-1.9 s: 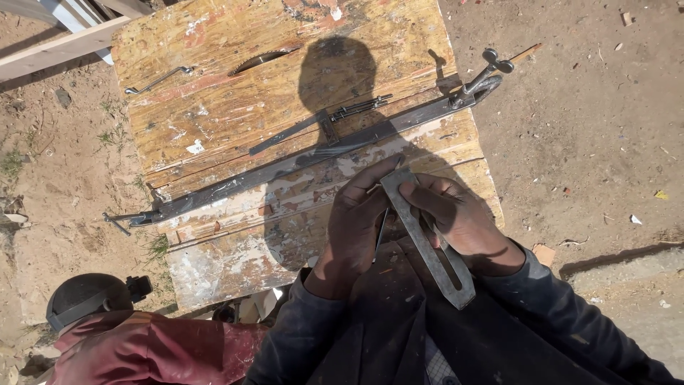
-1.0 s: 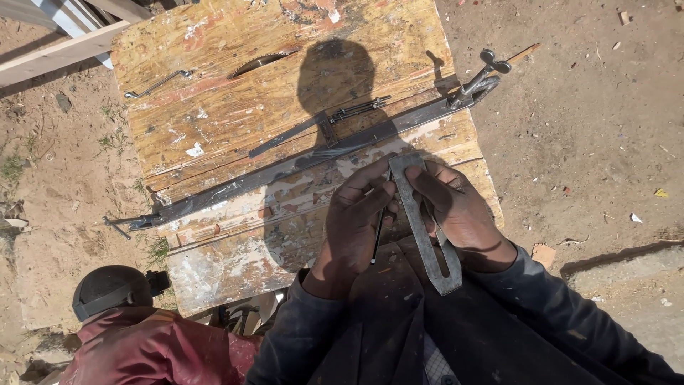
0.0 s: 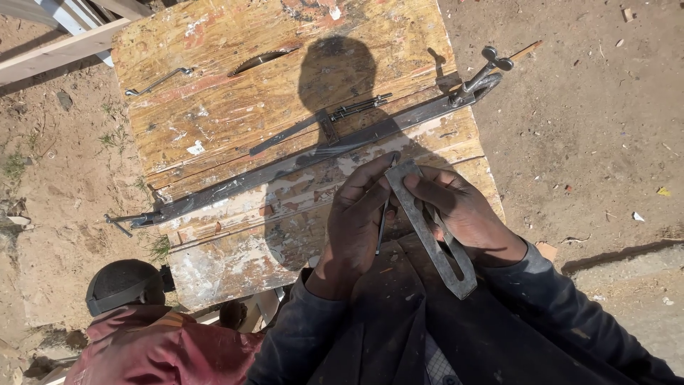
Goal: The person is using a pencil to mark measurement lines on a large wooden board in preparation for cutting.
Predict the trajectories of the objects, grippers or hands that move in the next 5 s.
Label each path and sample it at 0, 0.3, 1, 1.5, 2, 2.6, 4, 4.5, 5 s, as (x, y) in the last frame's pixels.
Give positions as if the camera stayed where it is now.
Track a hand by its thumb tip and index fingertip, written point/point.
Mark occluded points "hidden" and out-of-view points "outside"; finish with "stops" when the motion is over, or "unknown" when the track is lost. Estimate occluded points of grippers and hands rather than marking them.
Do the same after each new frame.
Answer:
slotted metal plane blade: (430, 229) (428, 225) (448, 189) (416, 175) (423, 182) (423, 182) (423, 182) hidden hidden
pencil: (384, 214) (385, 218) (354, 220) (377, 233) (497, 214) (639, 225) outside outside outside
left hand: (383, 181)/(391, 156) (387, 184)/(395, 162) (348, 186)/(362, 171) (369, 205)/(376, 189) (464, 186)/(457, 190) (463, 202)/(458, 212) unknown
right hand: (411, 179)/(408, 194) (412, 171)/(411, 189) (447, 172)/(446, 177) (429, 165)/(432, 160) (488, 224)/(483, 195) (626, 216)/(606, 207) outside outside outside

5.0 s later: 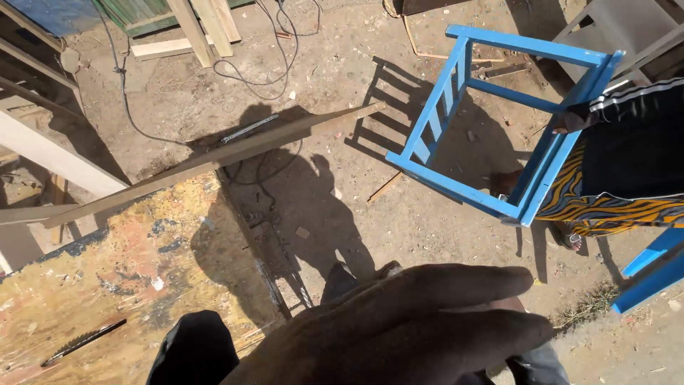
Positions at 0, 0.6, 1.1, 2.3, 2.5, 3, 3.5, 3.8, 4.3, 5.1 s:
pencil: (495, 277) (491, 187) (574, 102) outside outside outside outside outside outside outside
left hand: (416, 354)/(490, 285) (462, 178)/(457, 162) (567, 54)/(547, 45) outside outside unknown
right hand: (465, 289)/(459, 284) (481, 186)/(469, 185) (563, 99)/(548, 110) outside outside outside outside outside outside outside

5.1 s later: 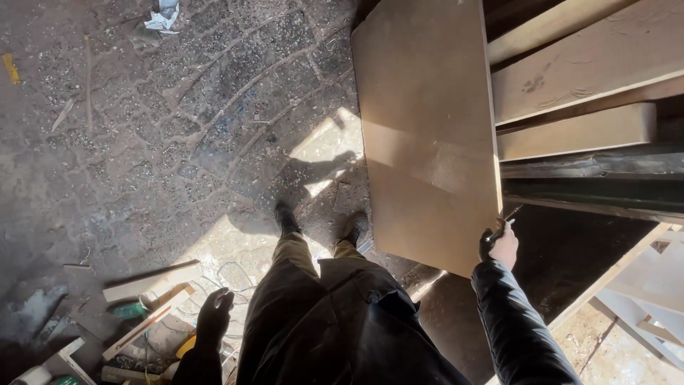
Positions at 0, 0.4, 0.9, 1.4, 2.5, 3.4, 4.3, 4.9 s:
pencil: (507, 219) (514, 240) (539, 249) (539, 244) hidden hidden (411, 175) (456, 185)
large brown wooden board: (430, 134) (436, 130) (435, 178) (435, 178) (412, 189) (291, 118) (237, 72) (354, 75)
left hand: (231, 295)/(228, 291) (222, 305)/(220, 303) (221, 299)/(211, 296) (221, 302)/(215, 300) (236, 293)/(229, 289) (210, 260)/(213, 257) (278, 206)/(273, 221) (297, 164)/(305, 201)
right hand: (490, 232)/(496, 221) (509, 241)/(510, 234) (527, 238)/(520, 234) (525, 238)/(513, 239) (448, 267)/(461, 269) (397, 238)/(414, 244) (372, 170)/(384, 182) (427, 171)/(418, 191)

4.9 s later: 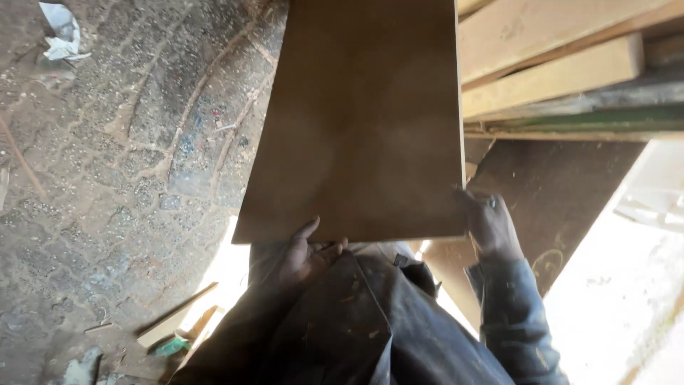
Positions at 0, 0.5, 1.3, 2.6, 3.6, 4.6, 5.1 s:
pencil: (487, 200) (480, 187) (498, 216) (465, 207) (468, 213) (466, 211) (464, 208)
large brown wooden board: (363, 123) (350, 130) (307, 125) (306, 141) stops
left hand: (322, 215)/(336, 241) (357, 248)/(348, 211) (337, 206)/(353, 187) (340, 218)/(358, 189) (346, 214)/(358, 189) stops
right hand: (455, 191)/(449, 211) (456, 182)/(485, 202) (482, 217)/(474, 213) (455, 205)/(465, 205) (469, 209)/(473, 209) (466, 204)/(478, 206) (463, 200)/(474, 205)

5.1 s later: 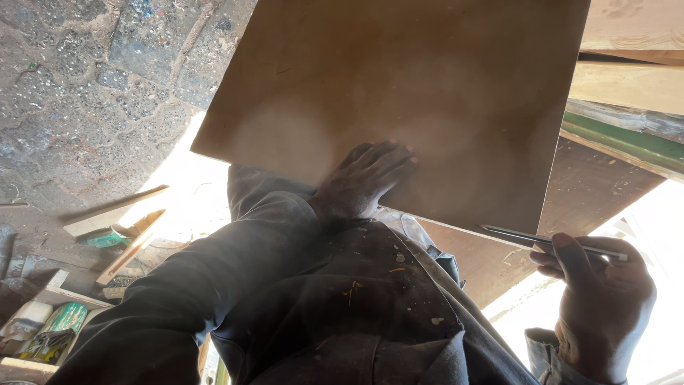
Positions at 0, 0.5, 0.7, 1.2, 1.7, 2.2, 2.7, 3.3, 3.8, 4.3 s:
pencil: (556, 242) (556, 239) (555, 243) (556, 241) (556, 237) (556, 230) (558, 225) (561, 221) (562, 214) (561, 215)
large brown wooden board: (398, 102) (400, 102) (398, 101) (399, 102) (400, 102) (398, 103) (401, 103) (401, 99) (403, 81) (397, 81)
left hand: (388, 189)/(415, 165) (384, 184)/(415, 166) (385, 182)/(414, 165) (384, 186)/(415, 165) (386, 183)/(416, 165) (385, 185)/(415, 165) (386, 178)/(416, 165) (376, 179)/(417, 156) (386, 161)/(420, 141) (383, 159)/(419, 140)
right hand: (559, 233)/(570, 242) (559, 227)/(566, 237) (559, 233)/(569, 245) (561, 229)/(568, 240) (562, 226)/(572, 235) (560, 221)/(570, 228) (564, 216)/(575, 224) (564, 215)/(572, 221) (569, 215)/(577, 212) (567, 215)/(573, 213)

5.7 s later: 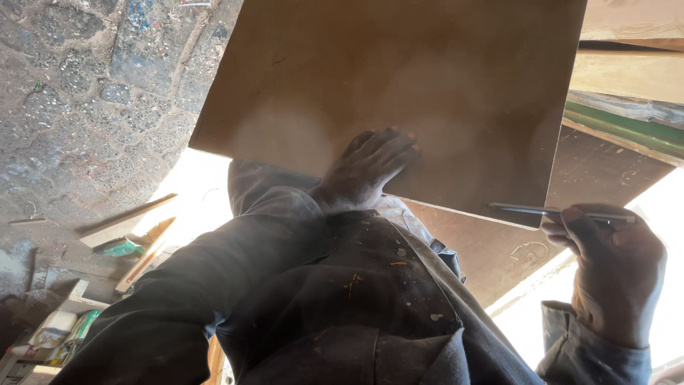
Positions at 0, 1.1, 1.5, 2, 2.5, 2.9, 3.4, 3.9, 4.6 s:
pencil: (562, 213) (569, 191) (569, 191) (569, 239) (609, 264) (581, 297) (548, 284) (567, 165) outside
large brown wooden board: (392, 94) (397, 91) (399, 91) (410, 69) (505, 40) (512, 19) outside outside outside
left hand: (388, 175)/(416, 153) (379, 173)/(418, 152) (382, 173)/(418, 150) (394, 176)/(420, 147) (531, 237)/(567, 170) (602, 110)/(593, 65) (394, 70)/(429, 12) (197, 131)/(197, 76) (137, 127)/(131, 88)
right hand: (567, 209)/(569, 208) (572, 194)/(573, 192) (573, 192)/(574, 191) (584, 239)/(587, 239) (626, 269)/(623, 270) (593, 304)/(586, 302) (561, 291)/(552, 287) (579, 176)/(569, 168) outside

